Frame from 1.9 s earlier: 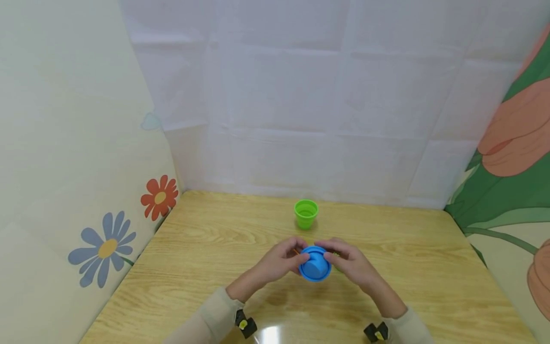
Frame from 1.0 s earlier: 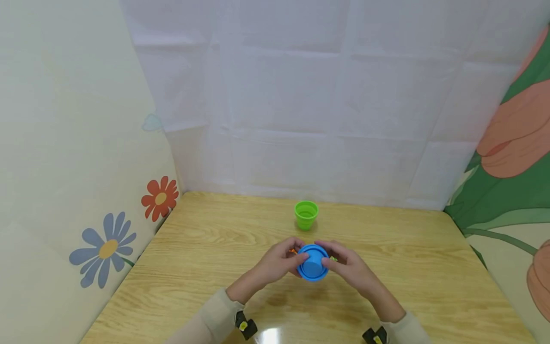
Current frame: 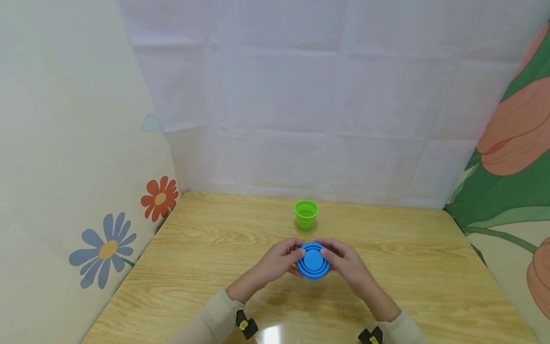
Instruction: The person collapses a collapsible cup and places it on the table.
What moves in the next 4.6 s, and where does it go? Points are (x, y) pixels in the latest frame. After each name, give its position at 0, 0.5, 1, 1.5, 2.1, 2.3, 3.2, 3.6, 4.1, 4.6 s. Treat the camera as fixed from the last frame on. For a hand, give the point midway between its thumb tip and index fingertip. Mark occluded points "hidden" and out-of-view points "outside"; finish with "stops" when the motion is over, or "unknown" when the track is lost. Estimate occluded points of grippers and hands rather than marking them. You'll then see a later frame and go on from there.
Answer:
blue collapsible cup: (313, 261) (313, 264) (311, 267) (310, 267) (309, 256) (310, 257) (316, 264) (316, 264) (313, 255) (309, 247)
left hand: (289, 248) (289, 253) (287, 256) (286, 255) (285, 255) (285, 258) (294, 273) (293, 273) (284, 252) (275, 235)

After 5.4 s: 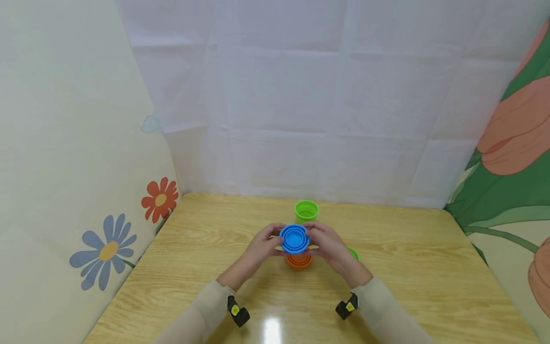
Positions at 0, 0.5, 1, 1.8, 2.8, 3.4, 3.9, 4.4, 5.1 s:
blue collapsible cup: (295, 239) (286, 235) (276, 231) (269, 230) stops
left hand: (269, 231) (260, 228) (251, 225) (244, 224) (243, 227) (250, 215) (265, 211) (277, 213) (284, 215)
right hand: (284, 228) (275, 224) (266, 222) (259, 221) (257, 222) (267, 211) (287, 209) (295, 211) (292, 214)

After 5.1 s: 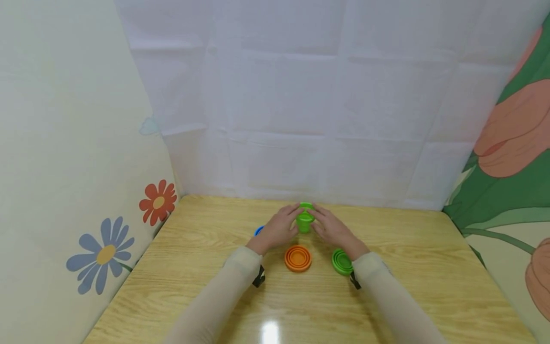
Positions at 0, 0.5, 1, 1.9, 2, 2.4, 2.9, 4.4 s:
green collapsible cup: (304, 218) (305, 218) (304, 222) (307, 264) (307, 267) (309, 264) (308, 265) (309, 270)
left hand: (283, 217) (283, 218) (281, 218) (284, 250) (284, 253) stops
right hand: (291, 216) (293, 215) (293, 217) (294, 253) (295, 255) (297, 258) (296, 254) (296, 259)

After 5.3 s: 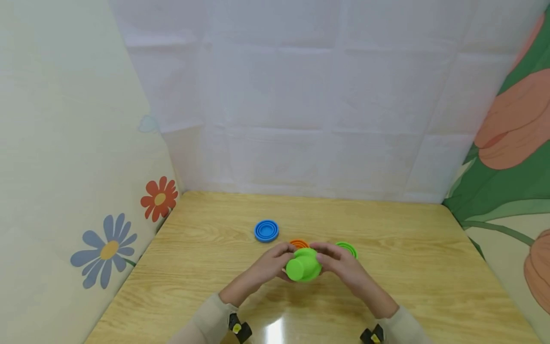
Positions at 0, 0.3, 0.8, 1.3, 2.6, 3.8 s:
green collapsible cup: (303, 266) (303, 271) (306, 270) (307, 274) (311, 269) (309, 275)
left hand: (281, 252) (281, 258) (283, 256) (285, 259) (287, 254) (288, 264)
right hand: (296, 249) (293, 251) (293, 252) (293, 256) (299, 251) (293, 261)

